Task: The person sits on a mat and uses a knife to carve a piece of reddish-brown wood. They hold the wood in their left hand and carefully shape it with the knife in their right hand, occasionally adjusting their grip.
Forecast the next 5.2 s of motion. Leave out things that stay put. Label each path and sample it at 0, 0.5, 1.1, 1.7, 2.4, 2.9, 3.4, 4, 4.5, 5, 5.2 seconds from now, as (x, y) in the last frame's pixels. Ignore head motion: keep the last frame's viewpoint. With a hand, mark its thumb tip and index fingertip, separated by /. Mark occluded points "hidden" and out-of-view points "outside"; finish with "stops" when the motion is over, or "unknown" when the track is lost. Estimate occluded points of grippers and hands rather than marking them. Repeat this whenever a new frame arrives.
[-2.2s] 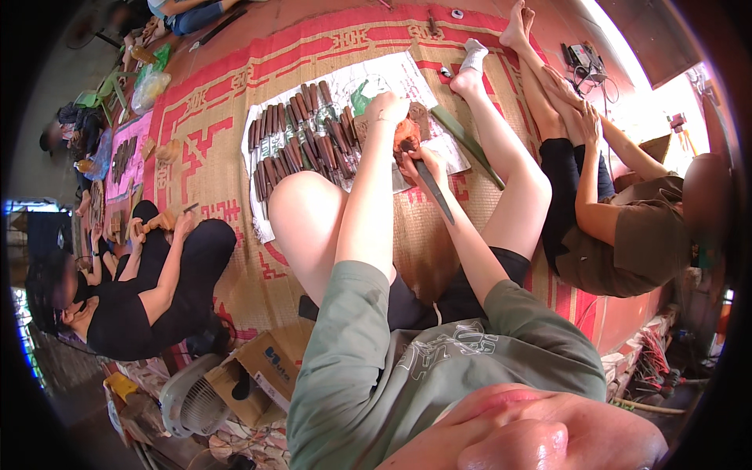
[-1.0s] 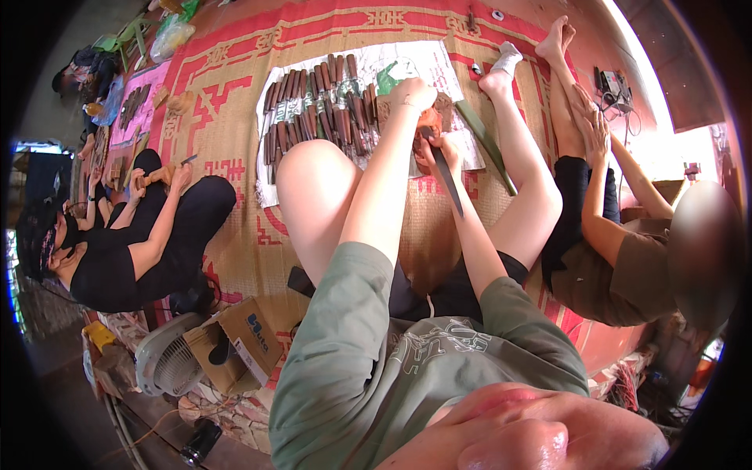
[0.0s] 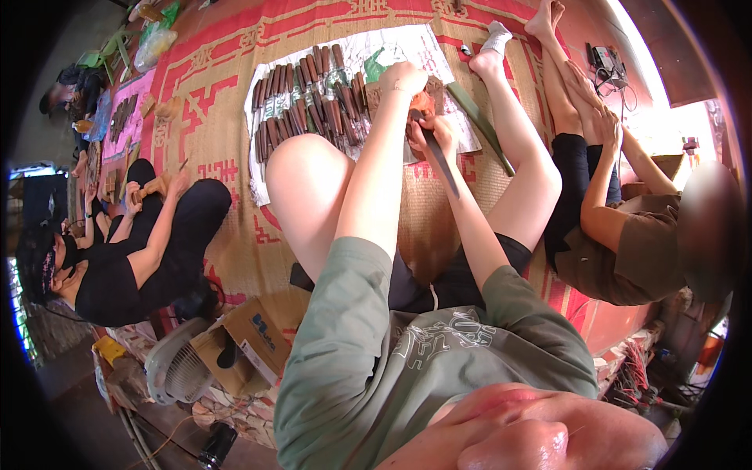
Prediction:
reddish-brown wood carving: (422, 107) (418, 110) (417, 111) (413, 110) (422, 111) (420, 112) (422, 108) (421, 107) (415, 118) (405, 116) (412, 119)
long dark carving knife: (442, 161) (445, 166) (437, 171) (437, 168) (444, 167) (440, 171) (440, 163) (438, 161) (470, 195) (463, 189) (470, 188)
left hand: (420, 74)/(412, 76) (415, 71)/(410, 71) (415, 72)/(408, 71) (410, 74)/(406, 76) (418, 77)/(412, 79) (420, 76)/(411, 78) (423, 75)/(413, 78) (420, 76)/(410, 79) (409, 73)/(402, 76) (396, 79)/(393, 78) (403, 87)/(401, 89)
right hand: (415, 128)/(427, 132) (417, 131)/(426, 133) (416, 133)/(425, 137) (415, 132)/(422, 134) (421, 132)/(430, 136) (419, 131)/(427, 136) (415, 130)/(426, 134) (413, 132)/(423, 134) (441, 163)/(447, 168) (431, 166)/(437, 168) (434, 164)/(440, 166)

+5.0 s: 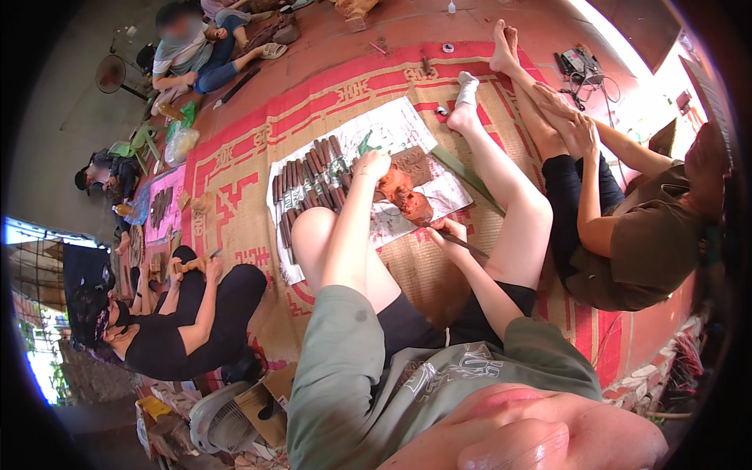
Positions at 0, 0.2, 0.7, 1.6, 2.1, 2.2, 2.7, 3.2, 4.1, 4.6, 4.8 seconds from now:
reddish-brown wood carving: (399, 189) (405, 191) (421, 203) (412, 187) (415, 186) (417, 187) (417, 188) (419, 195) (420, 193) (417, 186) (417, 184)
long dark carving knife: (461, 243) (467, 241) (453, 248) (439, 221) (439, 226) (446, 222) (447, 224) (456, 229) (451, 227) (447, 223) (441, 234)
left hand: (384, 159)/(383, 157) (391, 164)/(391, 166) (432, 171)/(429, 171) (412, 152)/(410, 154) (418, 151)/(416, 152) (422, 153)/(420, 153) (423, 153)/(421, 155) (427, 160)/(423, 160) (425, 156)/(422, 156) (419, 150)/(415, 152) (417, 150)/(414, 150)
right hand: (427, 229)/(434, 230) (430, 227)/(436, 227) (424, 237)/(433, 234) (415, 196)/(427, 199) (417, 196)/(428, 200) (419, 195)/(430, 199) (424, 196)/(435, 200) (427, 201)/(438, 206) (424, 200)/(435, 203) (419, 199)/(430, 201) (418, 205)/(428, 206)

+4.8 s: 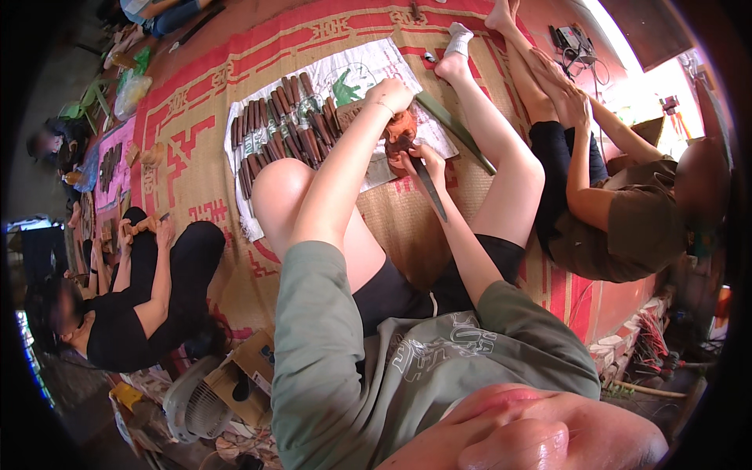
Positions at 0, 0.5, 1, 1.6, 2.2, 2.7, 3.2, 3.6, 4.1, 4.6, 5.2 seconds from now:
left hand: (405, 90)/(399, 91) (400, 89)/(394, 90) (401, 90)/(395, 93) (399, 90)/(393, 93) (400, 89)/(393, 93) (398, 89)/(391, 93) (397, 90)/(390, 93) stops

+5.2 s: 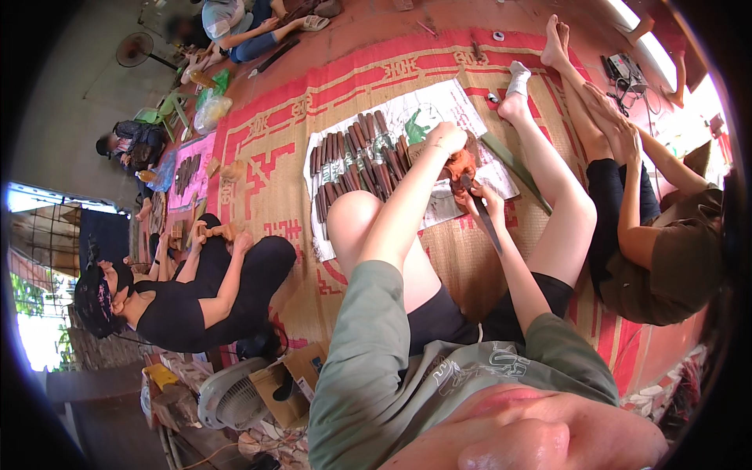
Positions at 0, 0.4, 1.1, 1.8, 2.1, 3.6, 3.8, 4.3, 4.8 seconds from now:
long dark carving knife: (485, 219) (489, 235) (496, 235) (496, 239) (498, 238) (481, 211) (480, 212) stops
right hand: (468, 194)/(475, 193) (467, 208)/(475, 209) (475, 214)/(481, 211) (472, 219)/(480, 217) (476, 218)/(481, 216) (460, 188)/(465, 184) (462, 190)/(467, 186) stops

